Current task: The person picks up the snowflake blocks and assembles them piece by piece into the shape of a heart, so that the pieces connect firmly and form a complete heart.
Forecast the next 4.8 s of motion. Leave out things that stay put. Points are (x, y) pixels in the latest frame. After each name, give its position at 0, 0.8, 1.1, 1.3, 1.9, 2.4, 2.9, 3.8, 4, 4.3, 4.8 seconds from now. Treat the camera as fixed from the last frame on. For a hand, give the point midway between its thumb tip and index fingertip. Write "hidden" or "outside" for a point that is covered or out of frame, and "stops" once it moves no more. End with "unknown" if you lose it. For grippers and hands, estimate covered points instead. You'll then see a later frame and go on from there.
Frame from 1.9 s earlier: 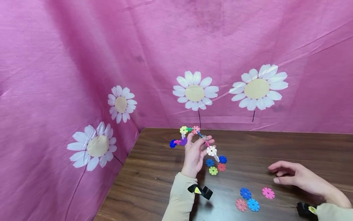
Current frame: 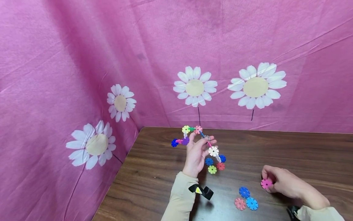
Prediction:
multicolored snowflake block assembly: (198, 130) (199, 131) (200, 130) (200, 130) (202, 130) (202, 129) (202, 130) (202, 131) (203, 132) (203, 132) (207, 132)
pink snowflake block: (266, 184) (245, 163) (238, 165) (235, 166) (232, 165) (232, 163) (231, 163) (231, 164) (231, 164) (231, 165) (226, 170)
left hand: (210, 135) (210, 135) (212, 135) (212, 135) (214, 135) (214, 135) (215, 135) (215, 136) (216, 137) (216, 138) (220, 139)
right hand: (274, 189) (252, 164) (246, 167) (242, 167) (240, 166) (239, 164) (238, 165) (236, 167) stops

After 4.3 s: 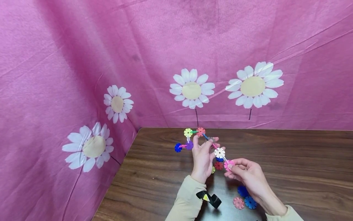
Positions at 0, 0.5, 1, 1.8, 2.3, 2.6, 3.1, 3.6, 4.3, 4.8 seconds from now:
multicolored snowflake block assembly: (201, 132) (205, 132) (221, 137) (231, 130) (224, 145) (223, 145) (204, 143) (197, 138) (196, 134) (196, 133)
pink snowflake block: (229, 165) (224, 170) (236, 181) (249, 174) (264, 173) (257, 161) (247, 144) (235, 128) (234, 121) (235, 120)
left hand: (214, 138) (217, 139) (236, 146) (230, 139) (228, 141) (230, 147) (211, 145) (202, 140) (201, 134) (202, 133)
right hand: (235, 167) (232, 167) (236, 161) (248, 156) (253, 157) (252, 156) (266, 148) (244, 185) (247, 206) (246, 204)

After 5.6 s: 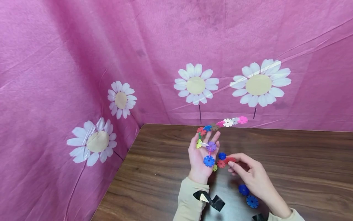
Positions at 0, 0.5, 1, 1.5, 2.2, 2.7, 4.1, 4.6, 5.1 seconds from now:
multicolored snowflake block assembly: (201, 131) (204, 133) (206, 132) (205, 132) (209, 133) (208, 133) (202, 131) stops
pink snowflake block: (243, 120) (247, 122) (248, 123) (247, 123) (252, 127) (251, 126) (245, 122) stops
red snowflake block: (230, 160) (225, 163) (224, 163) (223, 162) (225, 163) (223, 163) (216, 162) stops
right hand: (234, 163) (232, 166) (231, 166) (229, 166) (230, 168) (229, 167) (249, 191) stops

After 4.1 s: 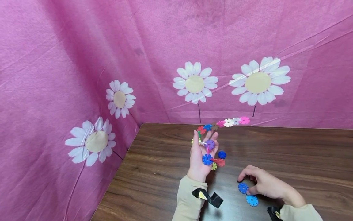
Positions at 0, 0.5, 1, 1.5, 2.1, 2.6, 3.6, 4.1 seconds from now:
blue snowflake block: (243, 188) (242, 187) (242, 187) (240, 176) (241, 163) (242, 156) (230, 161) (229, 161)
right hand: (249, 189) (247, 191) (248, 192) (244, 180) (245, 161) (249, 156) (238, 160) (236, 160)

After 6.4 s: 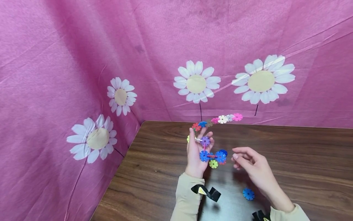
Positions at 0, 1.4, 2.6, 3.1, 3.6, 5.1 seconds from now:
pink snowflake block: (237, 117) (233, 117) (233, 117) (233, 117) (235, 118) (246, 124)
dark blue snowflake block: (224, 152) (224, 152) (228, 158) (231, 162) (235, 163) (229, 157)
right hand: (240, 155) (234, 162) (234, 161) (238, 164) (243, 164) (238, 158)

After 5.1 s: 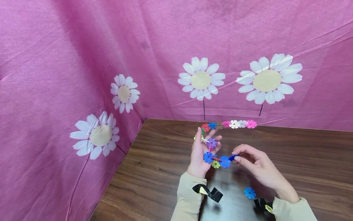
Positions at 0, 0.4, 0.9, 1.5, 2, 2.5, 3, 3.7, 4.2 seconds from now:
multicolored snowflake block assembly: (206, 128) (206, 127) (205, 126) (199, 126) (194, 125) (194, 125) (195, 126) (196, 122) (199, 122)
pink snowflake block: (251, 124) (248, 127) (248, 124) (240, 122) (232, 115) (231, 115) (232, 115) (234, 117) (241, 126)
red snowflake block: (216, 160) (215, 160) (213, 158) (212, 157) (211, 154) (213, 153) (213, 153) (212, 152) (204, 154)
blue snowflake block: (225, 162) (224, 163) (221, 161) (220, 160) (220, 155) (221, 155) (222, 155) (220, 154) (212, 157)
dark blue snowflake block: (233, 158) (231, 158) (228, 158) (228, 155) (226, 150) (228, 149) (227, 150) (226, 150) (219, 154)
left hand: (212, 128) (212, 129) (210, 128) (203, 127) (199, 127) stops
right hand: (241, 158) (238, 159) (236, 159) (233, 158) (226, 155) (227, 152) (227, 153) (224, 155) (217, 158)

